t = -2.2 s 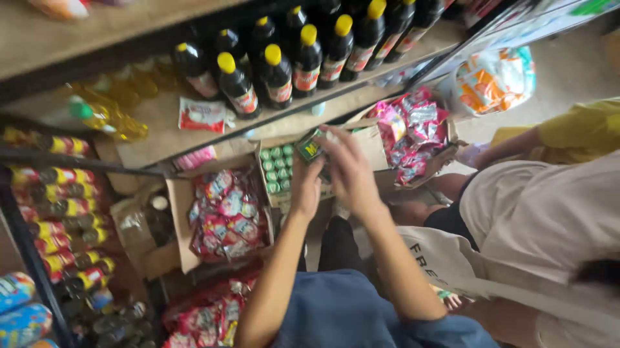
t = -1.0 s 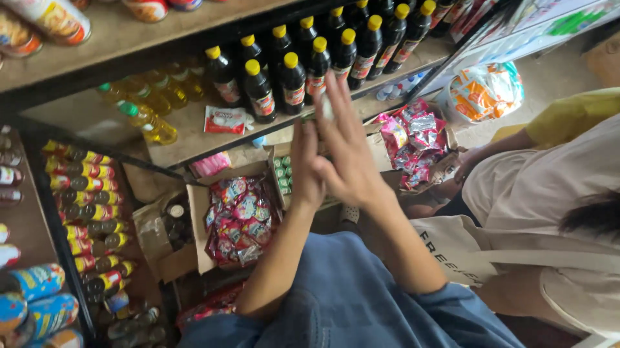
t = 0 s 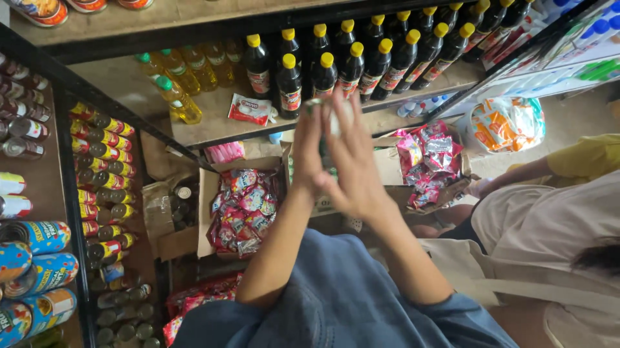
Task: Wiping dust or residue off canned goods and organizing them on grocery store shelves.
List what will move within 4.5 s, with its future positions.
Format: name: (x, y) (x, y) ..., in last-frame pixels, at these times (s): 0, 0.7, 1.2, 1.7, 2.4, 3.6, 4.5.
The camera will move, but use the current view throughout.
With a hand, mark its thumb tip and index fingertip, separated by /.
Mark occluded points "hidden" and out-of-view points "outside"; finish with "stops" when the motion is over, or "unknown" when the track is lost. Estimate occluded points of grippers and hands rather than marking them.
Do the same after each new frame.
green sardine can: (323, 126) (322, 128) (310, 126) (298, 113) (317, 129) (462, 133) (512, 143)
white wiping tissue: (334, 121) (334, 91) (321, 105) (309, 126) (328, 108) (473, 149) (523, 157)
left hand: (323, 126)/(332, 97) (313, 112)/(325, 101) (309, 128)/(303, 106) (277, 108)/(303, 98) (310, 117)/(311, 104) (456, 114)/(452, 113) (493, 124)/(495, 139)
right hand: (312, 183)/(316, 113) (314, 151)/(320, 77) (299, 170)/(305, 91) (291, 194)/(291, 124) (309, 163)/(316, 96) (428, 184)/(459, 138) (470, 174)/(516, 139)

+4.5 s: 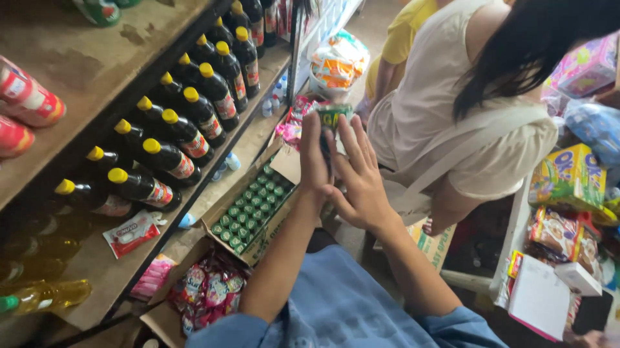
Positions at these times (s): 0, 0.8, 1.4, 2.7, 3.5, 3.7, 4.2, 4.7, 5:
green sardine can: (331, 128) (197, 204) (119, 260) (164, 202) (156, 212) (185, 222) (178, 230) (152, 229) (174, 228)
white wiping tissue: (340, 146) (198, 200) (153, 271) (186, 211) (188, 227) (152, 198) (169, 206) (182, 232) (144, 205)
left hand: (312, 116)/(324, 123) (187, 199)/(199, 193) (103, 267)/(94, 253) (141, 217)/(152, 187) (141, 219)/(122, 208) (159, 212)/(150, 185) (162, 224)/(186, 193) (136, 226)/(133, 203) (144, 235)/(164, 191)
right hand: (320, 190)/(325, 136) (213, 256)/(182, 204) (203, 315)/(139, 283) (227, 256)/(168, 219) (232, 275)/(173, 241) (191, 246)/(129, 196) (209, 261)/(146, 212) (215, 273)/(157, 229) (184, 247)/(126, 197)

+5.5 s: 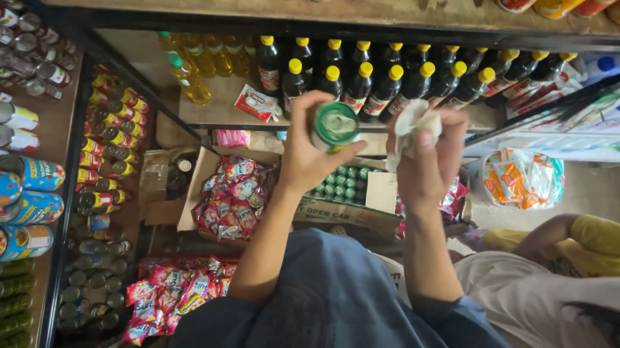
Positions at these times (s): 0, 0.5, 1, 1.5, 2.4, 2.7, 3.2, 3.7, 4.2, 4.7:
green sardine can: (334, 128) (346, 143) (343, 140) (344, 133) (342, 134) (341, 134) (336, 132) (337, 134) (333, 137) (347, 132)
white wiping tissue: (411, 129) (359, 125) (352, 124) (359, 137) (357, 138) (349, 133) (338, 140) (337, 142) (344, 132) (333, 143)
left hand: (368, 148)/(329, 98) (363, 138)/(351, 112) (354, 133)/(347, 115) (352, 131)/(354, 109) (360, 129)/(353, 109) (358, 130)/(352, 108) (353, 129)/(346, 109) (353, 135)/(349, 110) (357, 134)/(344, 110) (366, 139)/(358, 115)
right hand: (420, 134)/(428, 112) (369, 129)/(362, 110) (366, 121)/(357, 128) (369, 137)/(360, 140) (354, 136)/(350, 132) (351, 141)/(346, 136) (350, 142)/(340, 143) (348, 147)/(341, 152) (356, 136)/(346, 144) (348, 141)/(337, 144)

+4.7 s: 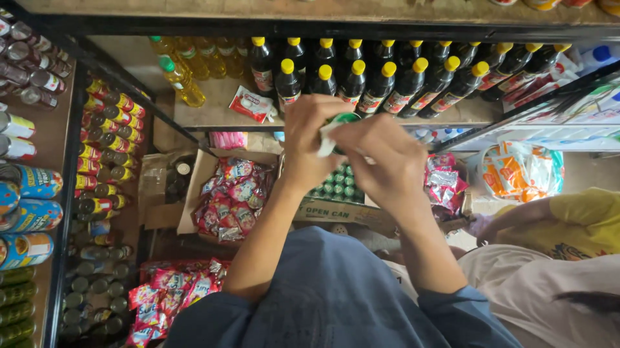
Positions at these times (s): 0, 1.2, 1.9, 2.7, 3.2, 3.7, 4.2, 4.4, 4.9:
green sardine can: (341, 128) (336, 140) (334, 134) (339, 126) (334, 125) (329, 123) (338, 119) (338, 125) (337, 124)
white wiping tissue: (327, 138) (333, 128) (337, 138) (359, 115) (334, 143) (342, 139) (342, 128) (354, 115) (349, 119)
left hand: (361, 134)/(351, 109) (357, 136)/(350, 113) (354, 136)/(348, 111) (320, 106)/(341, 106) (312, 113)/(331, 122) (305, 104)/(317, 112) (321, 104)/(330, 111) (322, 101)/(327, 112) (313, 106)/(320, 114)
right hand: (342, 136)/(331, 140) (352, 127)/(342, 129) (352, 140)/(338, 142) (378, 130)/(366, 91) (349, 135)/(332, 132) (352, 126)/(344, 137) (340, 138)/(332, 139) (356, 119)/(344, 123) (356, 123)/(344, 134)

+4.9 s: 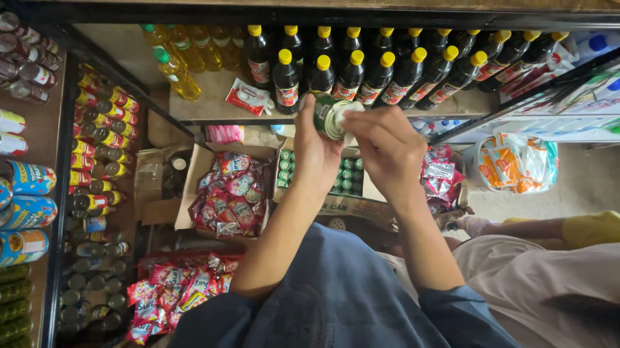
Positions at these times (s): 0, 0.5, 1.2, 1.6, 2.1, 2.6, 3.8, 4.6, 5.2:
green sardine can: (335, 117) (331, 115) (331, 124) (330, 122) (327, 99) (335, 116) (342, 79) hidden outside
white wiping tissue: (346, 113) (336, 128) (344, 116) (328, 105) (323, 121) (337, 109) (401, 36) hidden hidden
left hand: (310, 98)/(317, 106) (307, 97)/(311, 99) (312, 103)/(326, 104) (310, 98)/(328, 99) (305, 87)/(321, 92) (320, 96)/(334, 102) (335, 49)/(330, 54) unknown
right hand: (354, 117)/(341, 128) (345, 135)/(330, 144) (351, 119)/(341, 128) (346, 113)/(333, 121) (335, 123)/(324, 136) (348, 114)/(335, 127) (407, 36)/(412, 30) outside outside

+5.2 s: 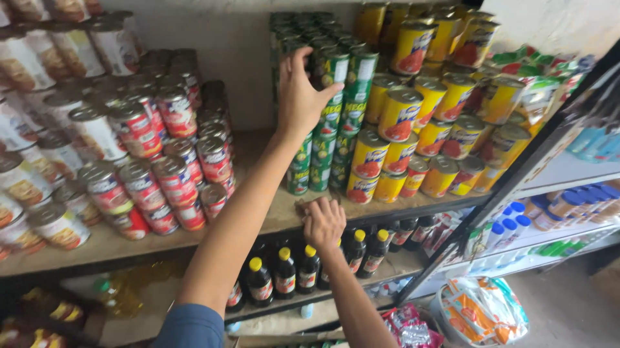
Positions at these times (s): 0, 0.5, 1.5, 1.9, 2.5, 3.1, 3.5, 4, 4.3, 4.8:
white wiping tissue: hidden (320, 245) outside outside outside outside outside (251, 336) outside outside
left hand: (339, 86)/(312, 51) (310, 238)/(293, 221) outside outside outside outside outside/(250, 339) outside/(269, 337) outside outside/(246, 339)
right hand: (308, 216)/(308, 211) (327, 245)/(319, 238) outside outside outside outside outside outside outside outside

